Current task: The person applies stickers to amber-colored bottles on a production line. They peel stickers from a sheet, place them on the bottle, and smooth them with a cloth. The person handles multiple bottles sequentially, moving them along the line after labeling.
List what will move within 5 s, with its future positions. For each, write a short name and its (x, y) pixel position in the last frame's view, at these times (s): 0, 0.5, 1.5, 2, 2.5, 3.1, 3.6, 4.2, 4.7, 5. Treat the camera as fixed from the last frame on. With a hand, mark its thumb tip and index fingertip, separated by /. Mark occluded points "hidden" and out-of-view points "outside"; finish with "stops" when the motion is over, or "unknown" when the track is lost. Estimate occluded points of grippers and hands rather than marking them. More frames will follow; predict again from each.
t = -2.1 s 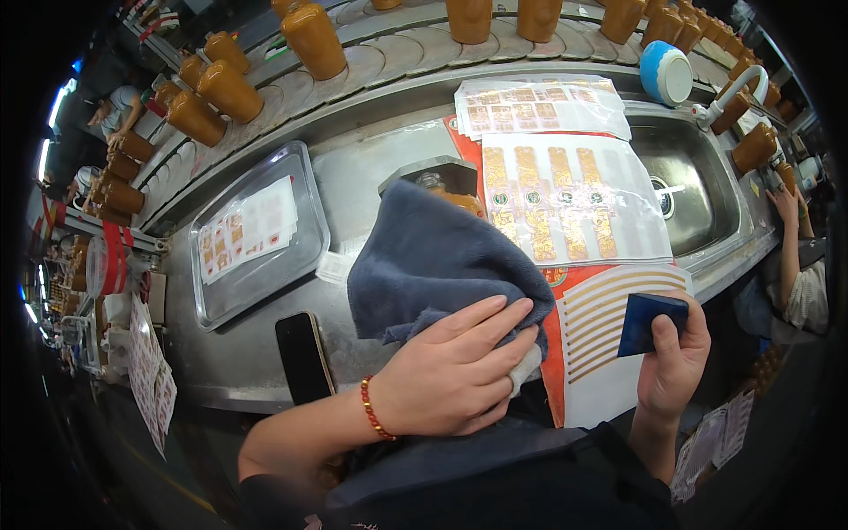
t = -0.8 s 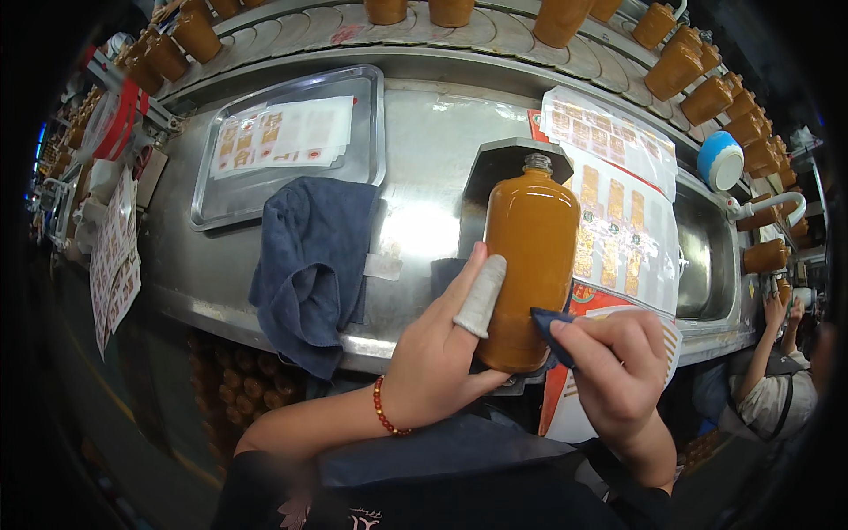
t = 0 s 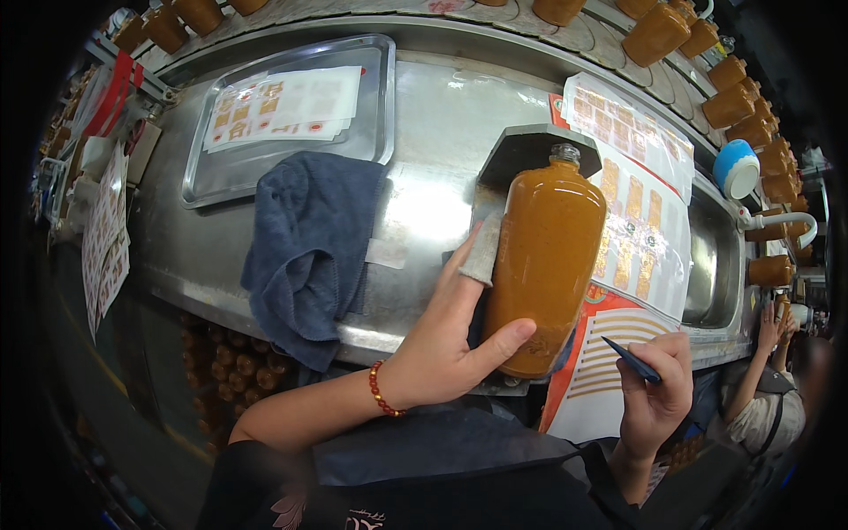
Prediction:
dark blue scraper card: (632, 359) (643, 364) (590, 364) (545, 371) (562, 358) (576, 338) (560, 333) (624, 237) (602, 306) (600, 335)
amber bottle with gold decals: (545, 265) (546, 265) (537, 264) (531, 264) (527, 263) (528, 263) (536, 266) (530, 265) (522, 259) (523, 254)
left hand: (527, 333)/(504, 237) (535, 340)/(507, 243) (514, 366)/(507, 230) (527, 359)/(508, 223) (522, 358)/(505, 220) (525, 360)/(508, 219) (524, 360)/(505, 220) (524, 365)/(508, 220) (490, 366)/(501, 273) (497, 362)/(541, 334)
right hand: (612, 363)/(632, 347) (621, 367)/(641, 353) (587, 371)/(599, 348) (570, 380)/(573, 356) (573, 378)/(577, 349) (580, 351)/(583, 324) (577, 332)/(572, 302) (610, 273)/(606, 243) (591, 303)/(599, 298) (597, 330)/(604, 316)

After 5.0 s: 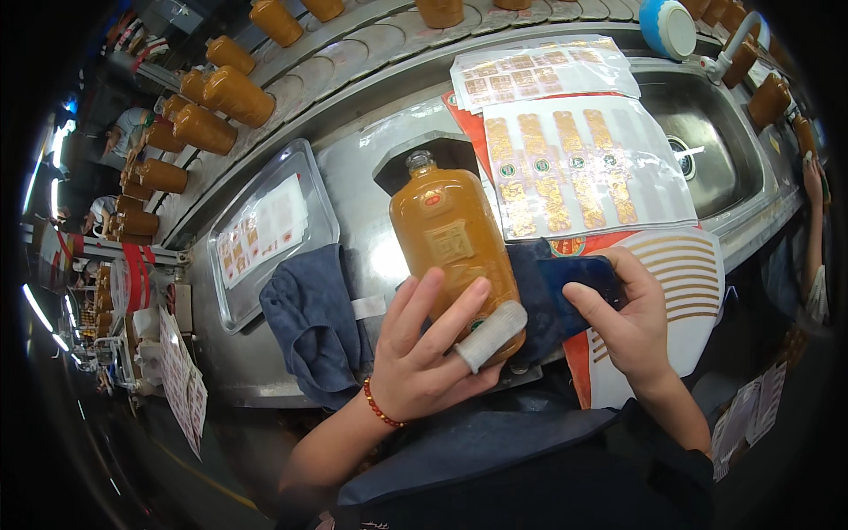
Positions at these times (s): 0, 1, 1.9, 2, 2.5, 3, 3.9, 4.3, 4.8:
dark blue scraper card: (576, 291) (529, 320) (557, 294) (535, 316) (547, 352) (478, 314) (508, 350) (522, 285) (509, 410)
amber bottle with gold decals: (454, 258) (462, 264) (466, 264) (466, 262) (469, 261) (470, 260) (471, 259) (474, 261) (502, 240)
left hand: (493, 358)/(501, 321) (502, 356)/(412, 250) (506, 351)/(413, 246) (506, 350)/(414, 247) (503, 346)/(416, 248) (500, 352)/(417, 248) (511, 356)/(425, 248) (414, 196)/(452, 201) (468, 136)/(496, 155)
right hand: (567, 289)/(574, 271) (531, 319)/(533, 297) (563, 291)/(543, 267) (554, 302)/(537, 290) (538, 368)/(532, 328) (522, 312)/(473, 302) (555, 345)/(501, 329) (541, 305)/(490, 294) (544, 400)/(500, 403)

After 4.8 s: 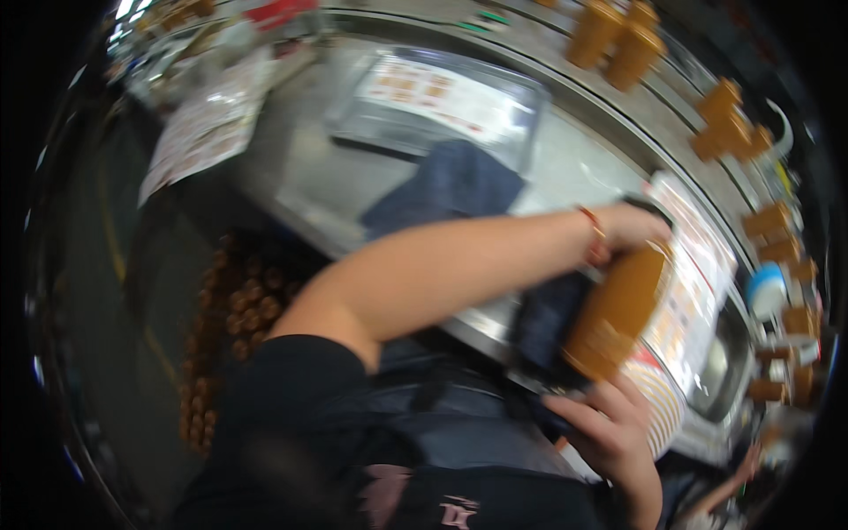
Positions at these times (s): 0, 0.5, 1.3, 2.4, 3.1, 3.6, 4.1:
dark blue scraper card: (554, 413) hidden hidden hidden hidden (694, 139) (656, 97)
amber bottle with gold decals: (620, 305) (224, 278) (235, 312) hidden hidden hidden hidden
amber bottle: hidden hidden hidden hidden (619, 59) (619, 59) (635, 85)
left hand: (673, 240)/(666, 263) (170, 263)/(179, 243) (222, 303)/(217, 300) (253, 241)/(256, 235) (235, 264)/(236, 263) (200, 269)/(215, 259) unknown
right hand: (578, 424)/(565, 403) (697, 384)/(705, 367) (658, 305)/(679, 283) (442, 282)/(413, 235) (470, 332)/(501, 274) (679, 91)/(687, 117) (658, 54)/(672, 61)

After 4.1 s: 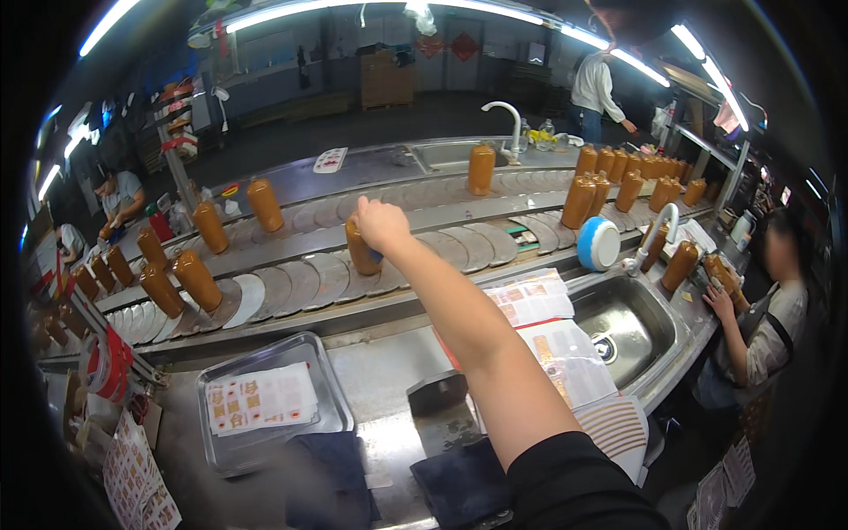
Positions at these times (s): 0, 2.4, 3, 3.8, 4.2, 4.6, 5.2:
dark blue scraper card: (375, 252) (485, 242) (476, 253) (486, 230) (517, 237) (521, 294) (517, 451)
amber bottle: (363, 244) (457, 224) (618, 220) stops
amber bottle: (160, 289) (280, 247) (308, 266) (327, 242) (526, 245) stops
amber bottle: (196, 280) (196, 280) (196, 280) (474, 217) (505, 224) (539, 320) (460, 450)
right hand: (349, 218)/(364, 209) (461, 218)/(484, 188) (450, 224)/(478, 191) (466, 200)/(486, 180) (498, 209)/(521, 189) (602, 279)/(536, 246) (459, 433)/(442, 415)

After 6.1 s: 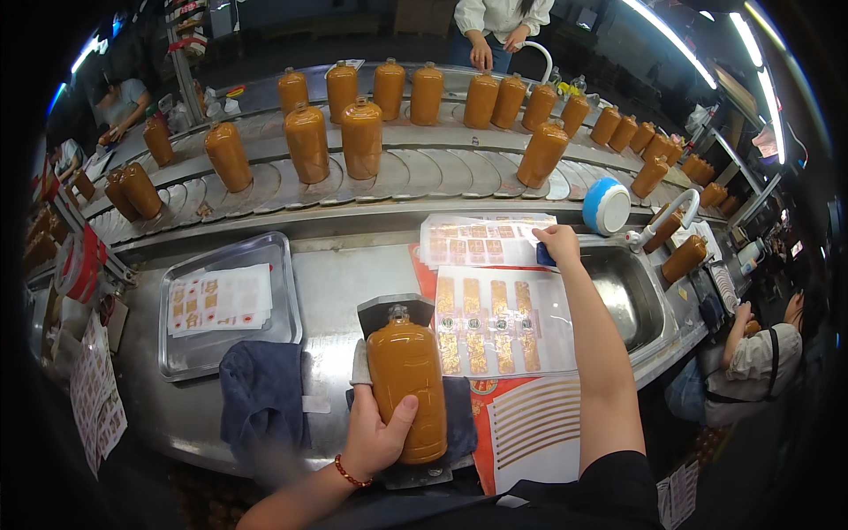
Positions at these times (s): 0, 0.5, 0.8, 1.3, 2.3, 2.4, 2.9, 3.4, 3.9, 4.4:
dark blue scraper card: (545, 253) (510, 251) (530, 258) (569, 306) (588, 328) (589, 329) (591, 335) (590, 339) (503, 468) (544, 437)
clear gold and red sticker: hidden hidden hidden hidden hidden hidden hidden (204, 246) (419, 413) (498, 386)
left hand: (413, 398)/(378, 351) (422, 402)/(383, 351) (415, 412)/(352, 339) (223, 287)/(215, 272) (222, 276)/(210, 272) (224, 282)/(212, 273) (223, 277)/(213, 275) (208, 240)/(201, 242) (382, 417)/(371, 350) (412, 399)/(368, 342)
right hand: (532, 233)/(542, 237) (483, 235)/(496, 236) (501, 238)/(511, 243) (543, 278)/(543, 285) (569, 296)/(563, 302) (569, 296)/(563, 304) (575, 299)/(568, 308) (573, 299)/(567, 304) (448, 437)/(412, 416) (501, 405)/(505, 396)

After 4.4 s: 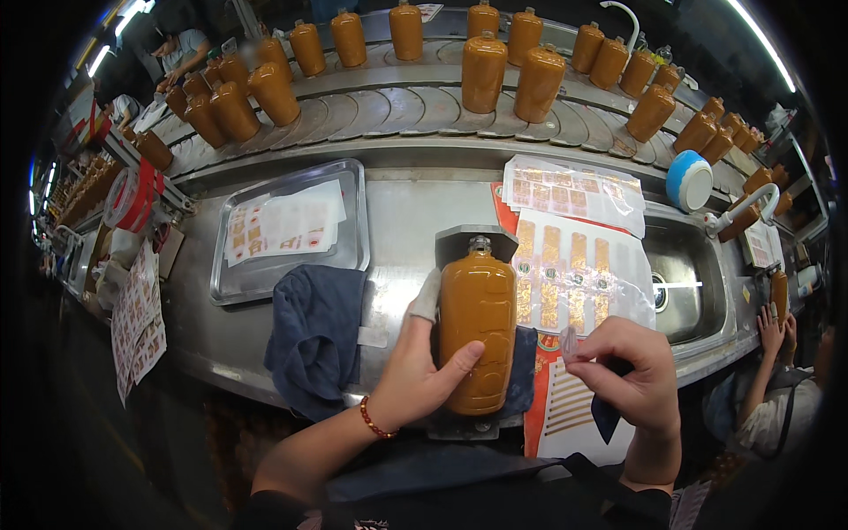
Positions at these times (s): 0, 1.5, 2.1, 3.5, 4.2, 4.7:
dark blue scraper card: (606, 413) (552, 339) (550, 336) (546, 344) (545, 338) (520, 266)
clear gold and red sticker: (571, 347) (494, 316) (492, 314) (485, 320) stops
left hand: (475, 347)/(438, 278) (504, 358)/(455, 283) unknown
right hand: (570, 369)/(577, 360) (501, 293)/(511, 287) (499, 290)/(509, 285) (499, 293)/(500, 260) (492, 289)/(496, 267) (510, 268)/(503, 243)

